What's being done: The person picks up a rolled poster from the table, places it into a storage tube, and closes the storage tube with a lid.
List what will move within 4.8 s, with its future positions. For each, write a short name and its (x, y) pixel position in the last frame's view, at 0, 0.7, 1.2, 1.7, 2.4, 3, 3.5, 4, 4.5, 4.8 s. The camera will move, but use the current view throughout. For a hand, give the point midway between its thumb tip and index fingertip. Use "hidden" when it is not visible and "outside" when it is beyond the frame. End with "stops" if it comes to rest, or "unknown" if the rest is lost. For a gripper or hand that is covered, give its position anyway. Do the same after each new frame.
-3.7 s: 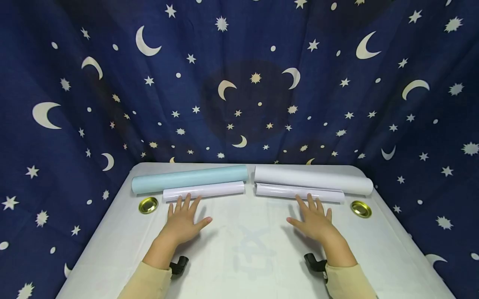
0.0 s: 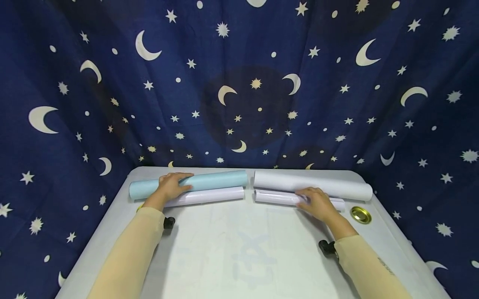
light blue storage tube: (189, 184) (190, 183) (189, 183) (189, 181) (186, 181) (184, 187) (187, 192) (191, 196) (194, 199) (196, 201)
white rolled poster: (299, 199) (299, 202) (299, 203) (302, 202) (307, 198) (309, 191) (310, 188) (307, 190) (300, 192) (296, 193)
left hand: (200, 181) (201, 182) (202, 182) (201, 180) (196, 179) (193, 185) (197, 191) (201, 196) (205, 200) (207, 201)
right hand: (305, 199) (304, 202) (305, 204) (308, 202) (312, 198) (316, 191) (317, 187) (312, 189) (305, 192) (303, 194)

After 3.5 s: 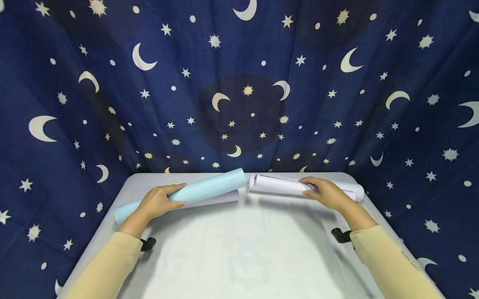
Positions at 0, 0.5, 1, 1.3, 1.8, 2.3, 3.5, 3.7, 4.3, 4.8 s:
light blue storage tube: (183, 195) (187, 199) (190, 202) (192, 204) (192, 206) (193, 209) stops
white rolled poster: (302, 189) (299, 191) (293, 193) (289, 194) (279, 197) (275, 199) stops
left hand: (193, 194) (197, 199) (201, 203) (203, 204) (203, 207) (203, 209) stops
right hand: (309, 188) (305, 190) (298, 193) (296, 195) (287, 197) (284, 200) (281, 201) (282, 200) (289, 197) (299, 196)

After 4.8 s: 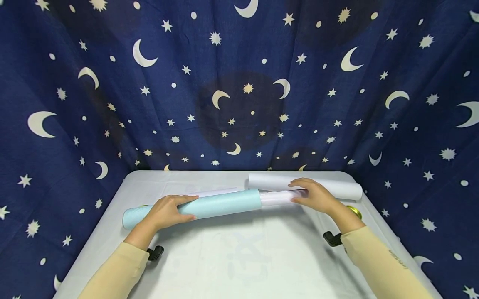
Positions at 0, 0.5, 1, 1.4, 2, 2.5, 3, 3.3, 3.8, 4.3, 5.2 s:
right hand: (298, 194) (300, 196) (299, 197) (296, 198) (291, 199) (288, 200) (285, 200) (283, 201) (281, 201) (287, 194) (296, 197)

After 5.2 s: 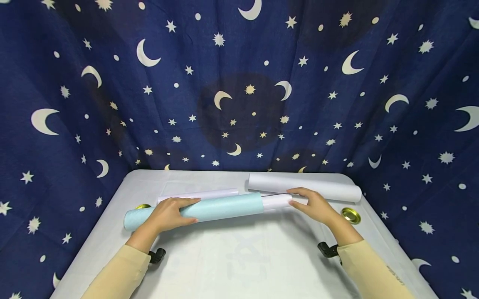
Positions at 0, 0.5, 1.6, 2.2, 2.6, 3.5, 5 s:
right hand: (296, 198) (294, 200) (283, 205) (277, 205) (274, 205) (287, 202) (347, 200)

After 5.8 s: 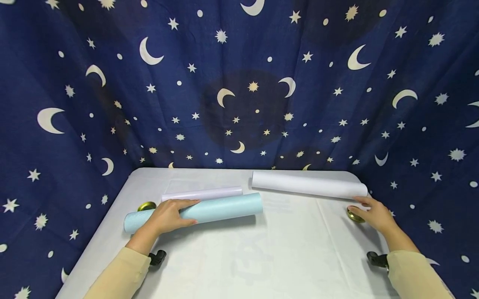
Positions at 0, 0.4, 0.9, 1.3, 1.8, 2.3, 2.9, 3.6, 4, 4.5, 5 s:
gold metal lid: (355, 214) (356, 213) (358, 211) (357, 211) (356, 212) (356, 212) (357, 214) (347, 210) (341, 207) (329, 205) (319, 204)
right hand: (360, 204) (362, 207) (365, 211) (364, 212) (364, 213) (364, 214) (362, 217) (351, 214) (343, 211) (334, 207) (325, 206)

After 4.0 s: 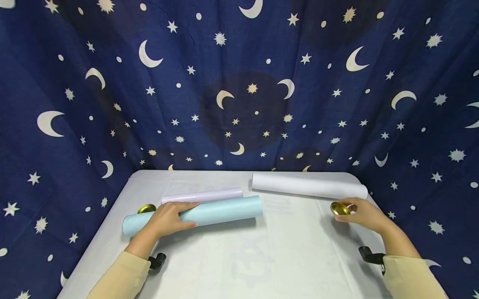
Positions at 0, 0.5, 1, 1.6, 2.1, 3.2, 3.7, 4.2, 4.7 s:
gold metal lid: (341, 208) (329, 206) (319, 206) (304, 201) (297, 200) (277, 200) (271, 203) (268, 206) (268, 206)
right hand: (344, 212) (335, 208) (325, 207) (312, 203) (304, 202) (285, 201) (279, 204) (276, 207) (274, 207)

